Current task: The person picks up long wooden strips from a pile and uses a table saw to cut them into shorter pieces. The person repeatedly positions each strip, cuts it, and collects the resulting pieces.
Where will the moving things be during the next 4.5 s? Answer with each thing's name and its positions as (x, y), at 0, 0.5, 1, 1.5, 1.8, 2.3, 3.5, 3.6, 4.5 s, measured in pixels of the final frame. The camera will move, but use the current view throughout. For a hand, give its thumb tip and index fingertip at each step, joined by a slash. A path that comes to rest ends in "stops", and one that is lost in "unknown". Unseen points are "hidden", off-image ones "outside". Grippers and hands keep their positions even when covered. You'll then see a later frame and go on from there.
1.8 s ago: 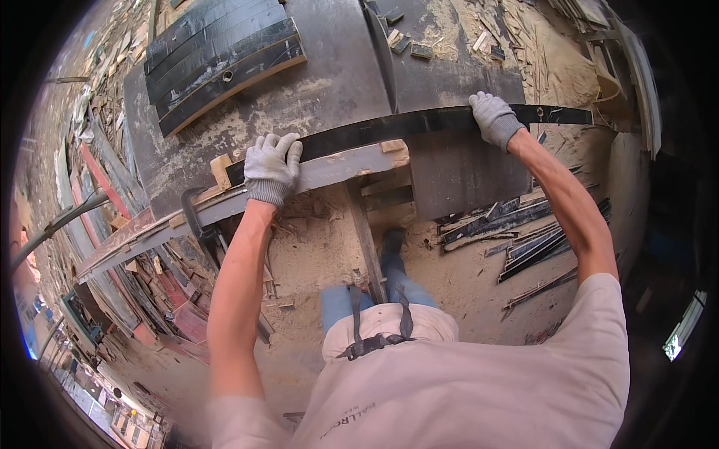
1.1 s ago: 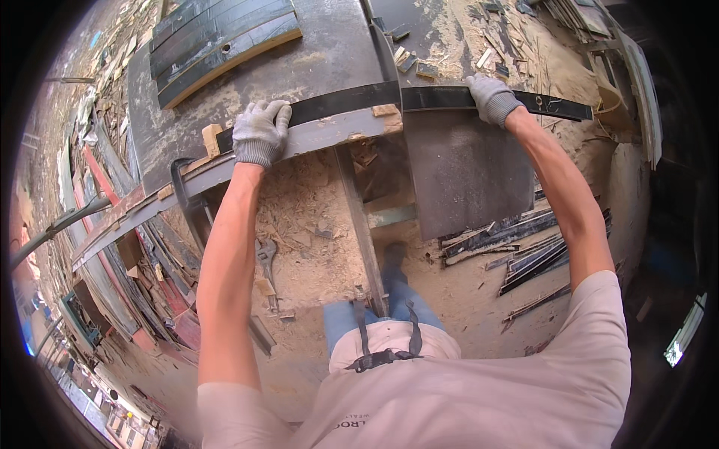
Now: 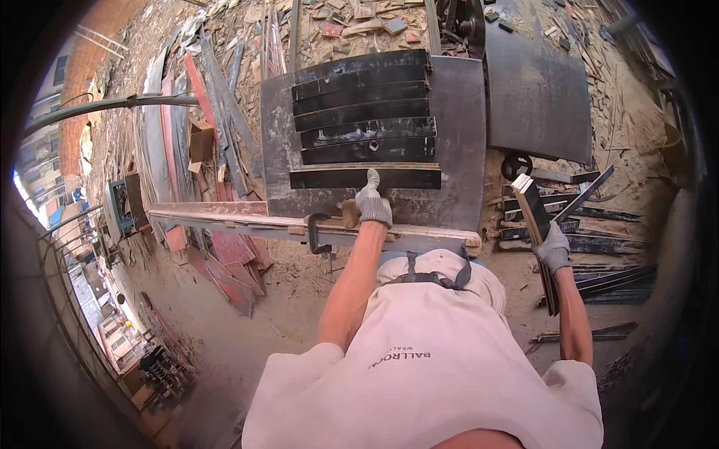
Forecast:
bundle of long black plywood strips: (544, 241) (520, 220) (469, 219) (472, 224) (463, 229) (459, 233) (458, 223) (458, 224) (514, 250)
sliding saw table with fence: (376, 152) (376, 152) (376, 152) (376, 152) (376, 152) (372, 161) (386, 170) (385, 171) (394, 153)
left hand: (370, 165)/(369, 173) (373, 161)/(371, 176) (388, 211)/(387, 194) (389, 220)/(391, 204) (406, 226)/(409, 210) (395, 229)/(402, 215) (396, 216)/(396, 208) (396, 215)/(396, 208) (396, 208)/(392, 200)
right hand: (536, 242)/(549, 225) (514, 224)/(514, 208) (471, 228)/(471, 199) (529, 228)/(527, 220) (518, 231)/(514, 220) (515, 236)/(510, 212) (533, 239)/(533, 225) (533, 239)/(533, 225) (521, 267)/(527, 258)

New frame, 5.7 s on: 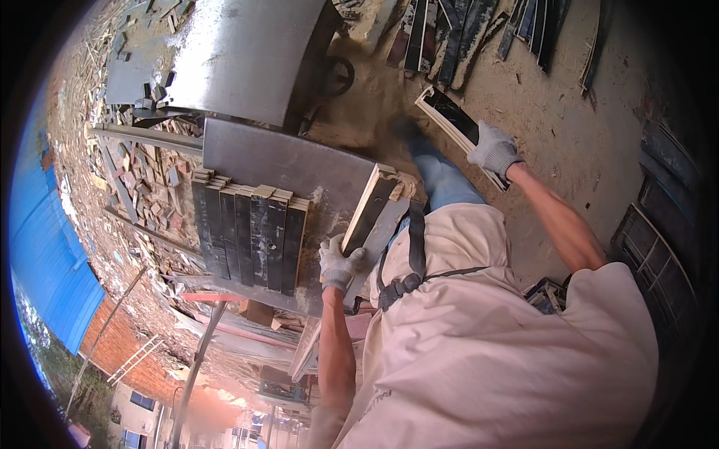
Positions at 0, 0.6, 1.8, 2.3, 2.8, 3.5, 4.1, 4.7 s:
bundle of long black plywood strips: (463, 132) (454, 123) (379, 205) (363, 214) (367, 181) (377, 184) (387, 156) (390, 151)
cut black plywood pieces: (364, 213) (254, 248) (250, 264) stops
sliding saw table with fence: (292, 219) (286, 232) stops
left hand: (361, 253)/(340, 239) (272, 282)/(257, 273) (321, 230)/(281, 200) (300, 233)/(291, 224) (333, 213)/(322, 213) (386, 216)/(332, 225) (406, 209)/(350, 199) (398, 198)/(359, 192)
right hand: (475, 153)/(481, 134) (463, 141)/(467, 112) (420, 216)/(396, 195) (427, 222)/(384, 175) (404, 138)/(385, 135) (404, 131)/(386, 130) (426, 102)/(396, 92) (421, 93)/(396, 92)

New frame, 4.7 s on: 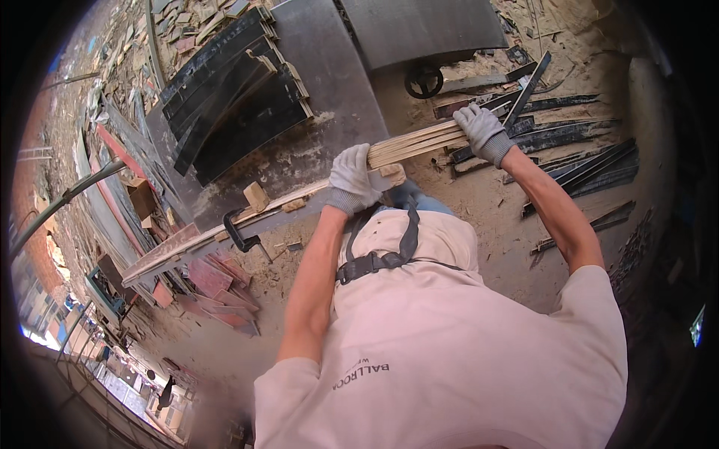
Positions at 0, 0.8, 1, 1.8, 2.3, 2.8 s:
bundle of long black plywood strips: (416, 144) (411, 142) (413, 147) (453, 177) (455, 212) (470, 156)
bunch of short plywood offcuts: hidden hidden hidden (375, 151) (380, 153) (385, 139)
sliding saw table with fence: (270, 121) (279, 132) (283, 134) (281, 128) (278, 128) (280, 112)
left hand: (385, 182)/(368, 145) (376, 178)/(364, 145) (378, 185)/(366, 147) (376, 182)/(364, 143) (399, 178)/(361, 139) (399, 144)/(372, 140)
right hand: (471, 132)/(458, 115) (469, 133)/(461, 122) (474, 140)/(464, 125) (461, 205)/(470, 187) (448, 240)/(456, 228) (491, 184)/(459, 179)

